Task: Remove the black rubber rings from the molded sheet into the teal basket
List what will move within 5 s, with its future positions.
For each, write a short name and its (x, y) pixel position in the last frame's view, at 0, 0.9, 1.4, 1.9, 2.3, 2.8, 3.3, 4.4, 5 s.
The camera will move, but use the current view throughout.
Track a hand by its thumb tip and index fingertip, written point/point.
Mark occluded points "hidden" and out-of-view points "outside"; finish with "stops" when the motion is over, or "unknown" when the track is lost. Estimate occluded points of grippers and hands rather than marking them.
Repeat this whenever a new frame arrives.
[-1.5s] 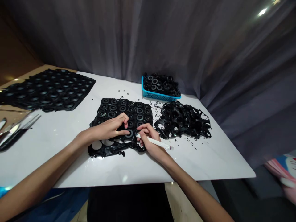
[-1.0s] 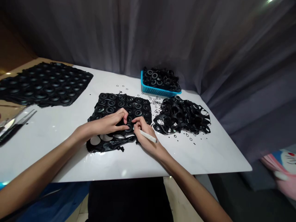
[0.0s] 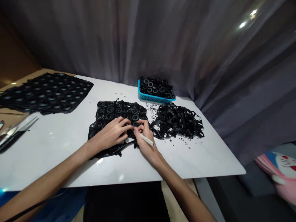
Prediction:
white craft knife: (146, 139) (142, 146) (148, 137) (143, 143) (142, 141) (142, 140) (147, 142) (127, 147) (129, 147)
left hand: (127, 131)/(132, 130) (128, 131)/(133, 132) (128, 132)/(132, 132) (126, 133)/(130, 135) (130, 131)/(125, 132) (126, 130)/(127, 129) (126, 134)/(127, 128) (122, 139)/(126, 131) (124, 138)/(123, 138)
right hand: (136, 127)/(136, 123) (136, 127)/(132, 125) (135, 127)/(136, 124) (136, 128)/(131, 126) (137, 128)/(133, 124) (137, 128)/(134, 123) (137, 129)/(134, 125) (130, 132)/(133, 142) (126, 135)/(126, 134)

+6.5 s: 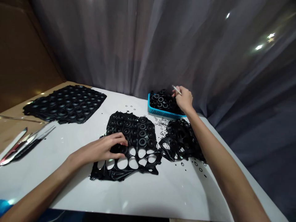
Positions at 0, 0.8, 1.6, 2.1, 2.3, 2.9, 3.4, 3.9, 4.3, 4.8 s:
white craft knife: (177, 91) (150, 161) (141, 163) (139, 167) (136, 166) (146, 159) (139, 164) (136, 162) (140, 170) (138, 170)
left hand: (126, 155)/(127, 148) (127, 158)/(129, 149) (128, 153)/(125, 148) (126, 148)/(126, 145) (126, 147)/(126, 146) (127, 151)/(128, 149) (127, 150)/(129, 148) (126, 148)/(126, 147) (123, 149)/(126, 147) (121, 145)/(123, 145)
right hand: (177, 87)/(173, 93) (132, 149)/(132, 153) (129, 148)/(128, 150) (128, 150)/(126, 147) (127, 150)/(126, 148) (133, 147)/(133, 142) (130, 150)/(128, 145) (130, 149)/(128, 147) (131, 151)/(128, 147) (132, 151)/(128, 147)

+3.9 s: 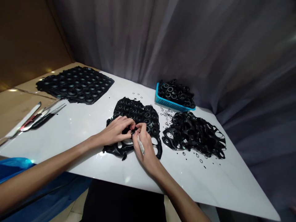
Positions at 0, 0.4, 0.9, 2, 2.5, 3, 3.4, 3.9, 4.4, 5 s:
white craft knife: (141, 144) (143, 151) (141, 151) (122, 144) (127, 161) (143, 144) (184, 85) (190, 75) (152, 138) (146, 147)
black rubber ring: hidden (131, 135) (131, 133) hidden (130, 138) (148, 132) hidden hidden hidden hidden
left hand: (131, 131)/(132, 131) (128, 132)/(131, 130) (127, 128)/(129, 128) (120, 125)/(127, 118) (126, 127)/(127, 128) (127, 133)/(128, 135) (125, 138)/(129, 135) (119, 131)/(113, 122) (119, 130)/(105, 122) (121, 130)/(112, 126)
right hand: (136, 132)/(134, 130) (136, 135)/(134, 131) (137, 134)/(134, 130) (124, 133)/(126, 130) (128, 143)/(135, 152) (144, 129)/(145, 138) (185, 82)/(186, 90) (191, 72)/(187, 78) (133, 129)/(132, 133) (132, 134)/(131, 136)

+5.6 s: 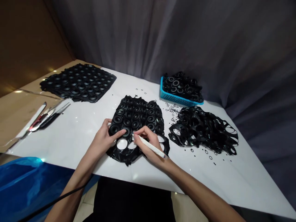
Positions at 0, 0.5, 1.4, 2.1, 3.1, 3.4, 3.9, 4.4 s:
white craft knife: (151, 147) (145, 141) (147, 142) (144, 144) (143, 140) (142, 140) (162, 146) (136, 158)
black rubber ring: (126, 132) (126, 132) (128, 126) (126, 130) (124, 131) (124, 133) (132, 136) (137, 138)
black rubber ring: (114, 129) (114, 129) (114, 129) hidden hidden hidden (120, 134) hidden
left hand: (127, 130)/(117, 125) (125, 129)/(116, 124) (128, 127)/(118, 122) (130, 130)/(124, 131) (125, 132)/(115, 132) (124, 135)/(121, 136) (128, 126)/(129, 134) (126, 126)/(129, 133)
right hand: (135, 135)/(135, 137) (132, 132)/(132, 135) (135, 127)/(134, 125) (133, 131)/(132, 126) (132, 131)/(136, 129) (133, 130)/(136, 129) (147, 126)/(140, 127) (141, 138)/(139, 143)

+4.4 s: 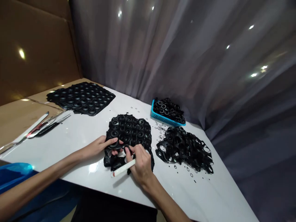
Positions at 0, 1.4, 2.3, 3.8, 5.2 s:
white craft knife: (124, 167) (182, 112) (144, 159) (127, 162) (178, 98)
black rubber ring: hidden (119, 142) (121, 144) (124, 146) hidden
left hand: (119, 138)/(121, 145) (120, 146)/(115, 150) (120, 145)/(116, 151) (120, 142)/(116, 153) (123, 120)/(113, 119)
right hand: (130, 149)/(128, 154) (179, 105)/(170, 107) (129, 146)/(129, 149) (128, 144)/(127, 144) (177, 98)/(177, 101)

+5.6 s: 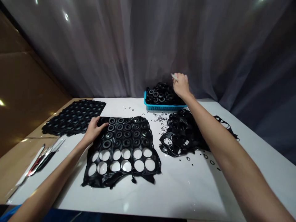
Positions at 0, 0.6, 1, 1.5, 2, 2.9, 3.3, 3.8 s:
white craft knife: (169, 97) (168, 147) (168, 147) (167, 150) (157, 154) (160, 153) (151, 157) (141, 155)
black molded rubber sheet: (123, 148) (119, 146) (118, 146) (117, 145) (116, 145) (114, 148) stops
left hand: (108, 122)/(105, 122) (143, 141)/(145, 138) (142, 143)/(144, 139) (142, 144)/(142, 142) (142, 142)/(139, 142) (136, 145)/(146, 146) (139, 143)/(143, 135) (140, 147)/(144, 140)

